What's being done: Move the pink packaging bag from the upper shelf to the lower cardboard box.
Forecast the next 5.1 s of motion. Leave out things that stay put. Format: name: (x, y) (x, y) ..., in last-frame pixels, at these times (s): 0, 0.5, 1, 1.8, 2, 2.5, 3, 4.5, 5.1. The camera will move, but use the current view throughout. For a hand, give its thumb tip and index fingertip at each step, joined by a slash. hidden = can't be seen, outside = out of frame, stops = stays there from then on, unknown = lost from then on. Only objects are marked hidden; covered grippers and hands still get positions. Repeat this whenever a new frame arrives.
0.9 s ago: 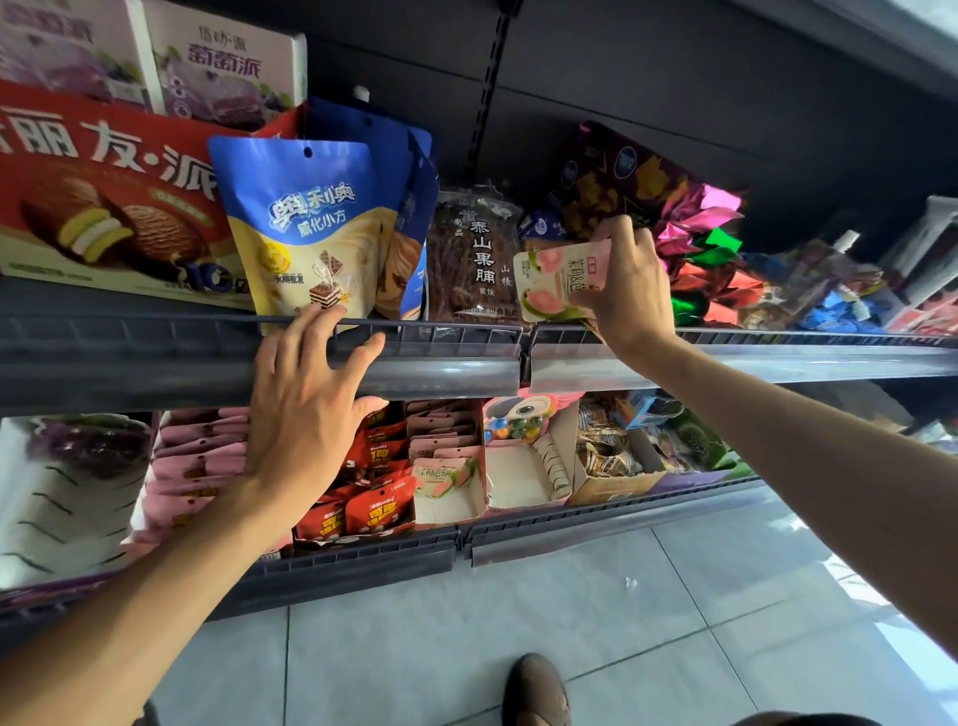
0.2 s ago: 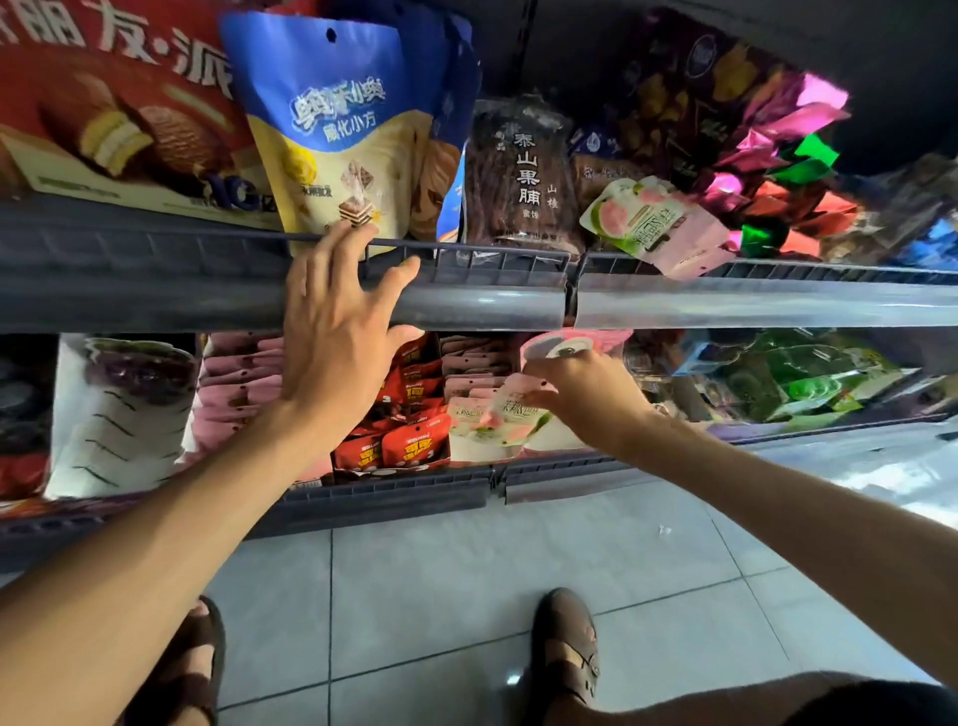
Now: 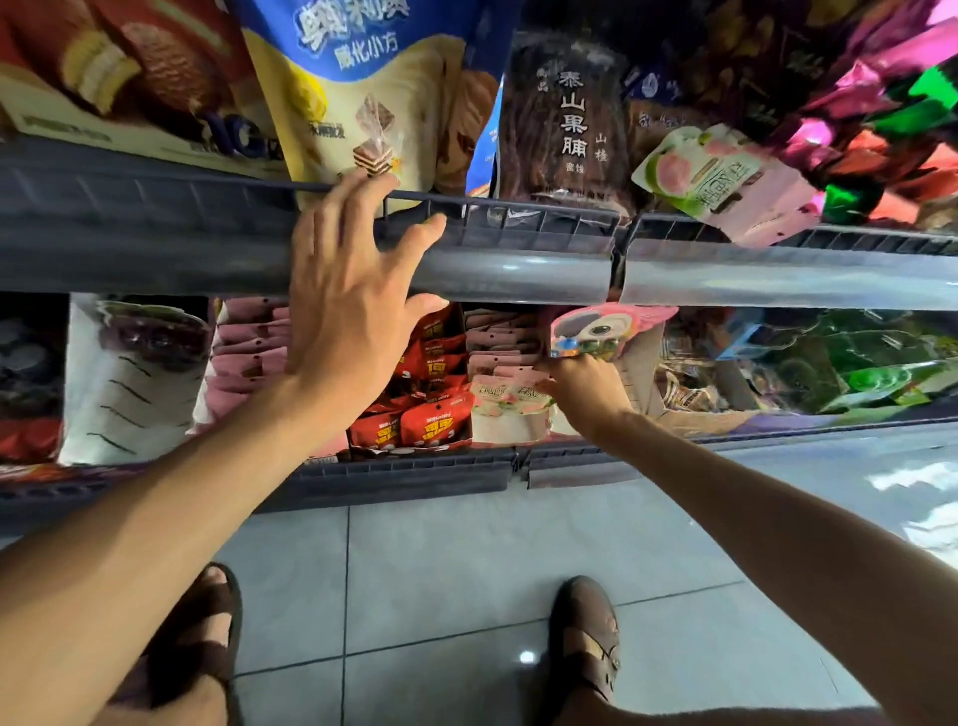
pink peach snack pouch: (524, 395) (498, 385) (523, 410) stops
pink peach snack pouch: (711, 178) (711, 178) (711, 178) (714, 169) (703, 173) (693, 137) (582, 383) (524, 393) (531, 390)
right hand: (538, 383)/(536, 374) (528, 384)/(519, 378) (535, 397)/(535, 365) (719, 194)/(796, 148) (711, 209)/(791, 167) (752, 106)/(747, 111) (592, 339)/(595, 346) (531, 389)/(534, 371) (732, 208)/(802, 197)

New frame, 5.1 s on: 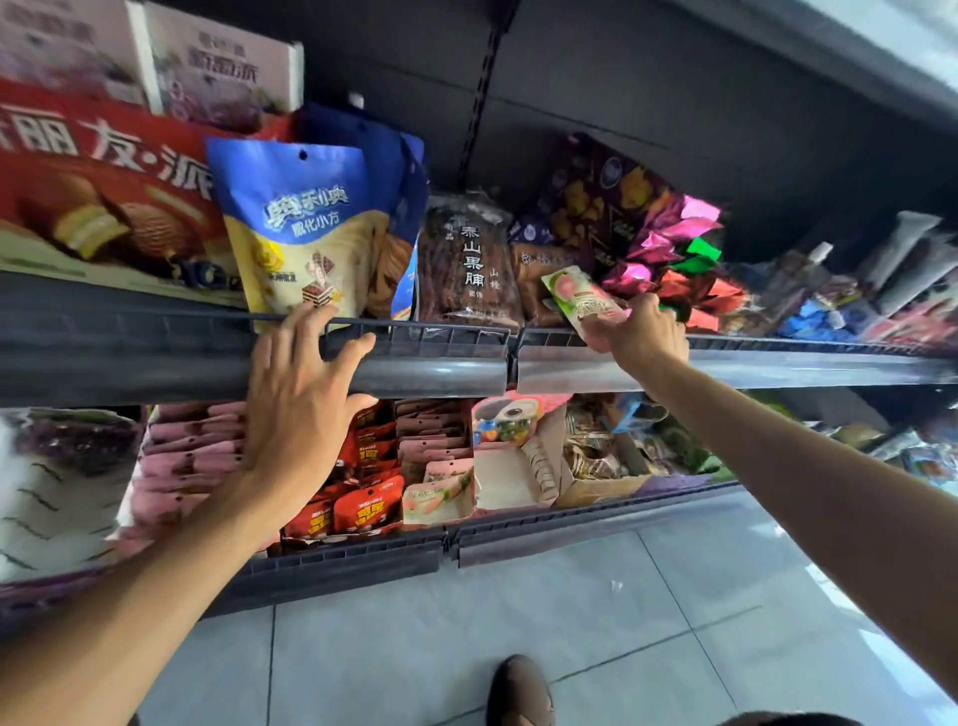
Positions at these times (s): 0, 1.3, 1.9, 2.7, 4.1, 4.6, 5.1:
pink peach snack pouch: (584, 302) (535, 294) (442, 472) (446, 455) (446, 455) (446, 455) hidden
pink peach snack pouch: hidden hidden (594, 316) (594, 316) (518, 378) (481, 474) (448, 467)
right hand: (588, 322)/(635, 314) (566, 281)/(572, 282) (455, 488)/(437, 470) (475, 441)/(479, 441) (581, 395)/(531, 365) (470, 479)/(472, 466) (429, 490)/(424, 478)

